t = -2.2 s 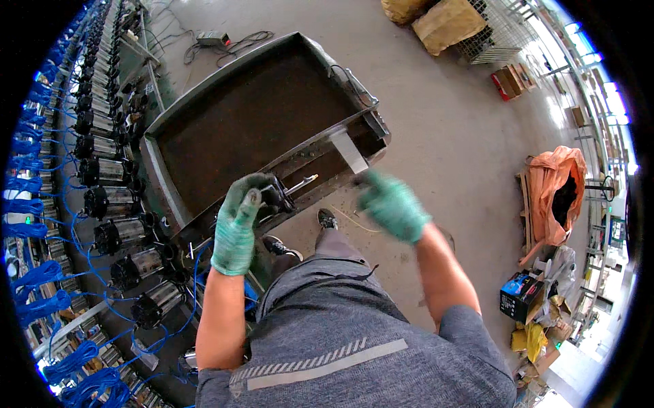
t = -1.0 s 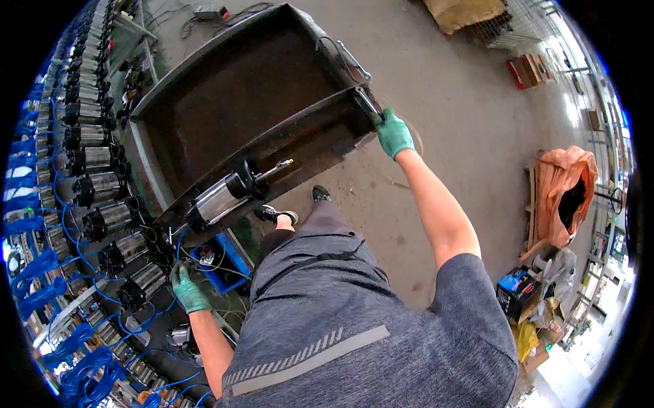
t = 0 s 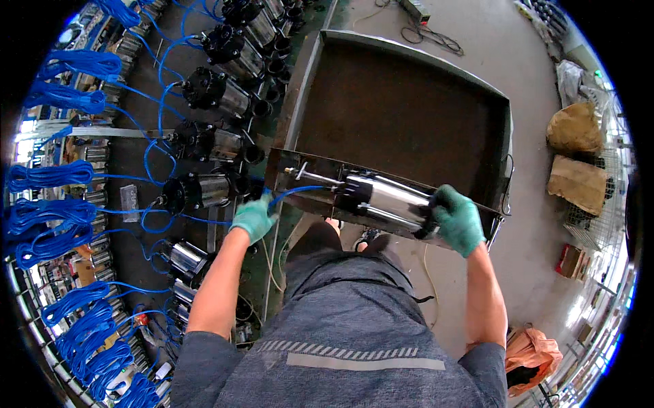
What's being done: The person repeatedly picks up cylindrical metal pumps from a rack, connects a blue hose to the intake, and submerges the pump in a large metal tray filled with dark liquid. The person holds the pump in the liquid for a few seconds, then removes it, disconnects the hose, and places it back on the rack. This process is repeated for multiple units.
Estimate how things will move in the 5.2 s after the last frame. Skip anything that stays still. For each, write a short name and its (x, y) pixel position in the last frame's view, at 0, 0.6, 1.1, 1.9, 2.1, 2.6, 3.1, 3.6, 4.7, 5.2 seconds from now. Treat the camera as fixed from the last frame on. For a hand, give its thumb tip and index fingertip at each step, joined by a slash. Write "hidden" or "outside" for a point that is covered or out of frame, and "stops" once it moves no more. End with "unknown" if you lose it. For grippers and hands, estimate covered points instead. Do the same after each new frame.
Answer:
cylindrical steel pump with black ends and blue cable: (392, 201) (426, 146) (400, 143) (394, 140) stops
left hand: (275, 214)/(270, 200) (328, 143)/(323, 140) (322, 131)/(317, 132) (319, 132)/(312, 134) (317, 130)/(309, 133) stops
right hand: (438, 207)/(436, 204) (451, 148)/(456, 141) (424, 148)/(430, 134) (480, 178)/(483, 172) (482, 177)/(484, 180) (477, 176)/(478, 184) stops

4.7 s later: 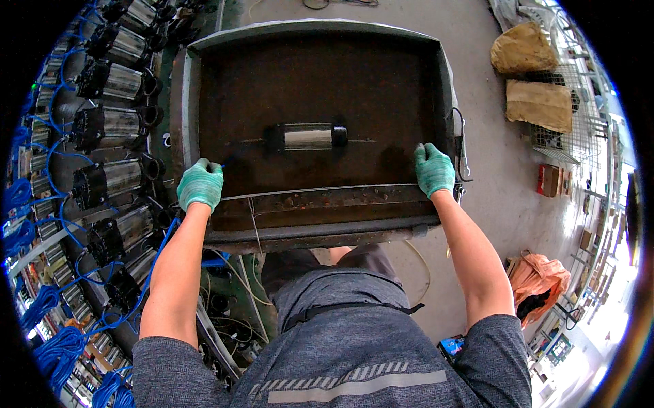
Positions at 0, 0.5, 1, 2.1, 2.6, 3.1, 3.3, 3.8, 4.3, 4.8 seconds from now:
right hand: (419, 146)/(423, 153) (419, 146)/(423, 153) (419, 146)/(422, 153) (419, 146)/(422, 154) (419, 146)/(422, 153) (419, 146)/(423, 153) (420, 145)/(423, 153) (421, 146)/(426, 154) (363, 135)/(375, 125) (344, 130)/(357, 110)

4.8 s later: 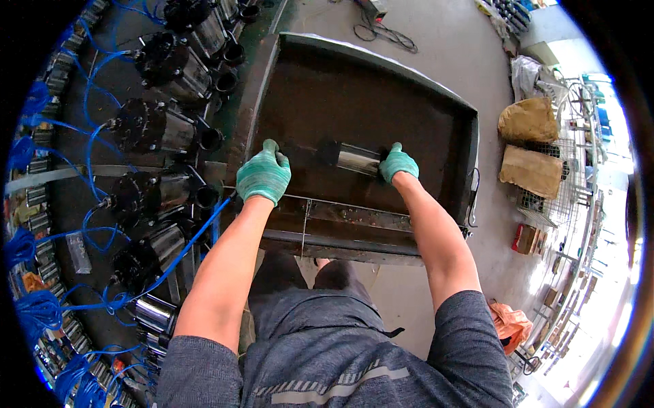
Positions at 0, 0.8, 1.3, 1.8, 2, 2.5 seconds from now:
cylindrical steel pump with black ends and blue cable: (358, 159) (382, 238) (347, 245) (316, 223) (313, 215) (313, 212)
left hand: (279, 155)/(272, 151) (131, 230)/(144, 221) (191, 287)/(189, 282) (232, 237)/(228, 209) (228, 214)/(241, 196) (231, 210)/(236, 192)
right hand: (386, 161)/(399, 147) (423, 221)/(423, 214) (378, 243)/(381, 232) (371, 239)/(371, 230) (371, 237)/(371, 229) (369, 233)/(373, 224)

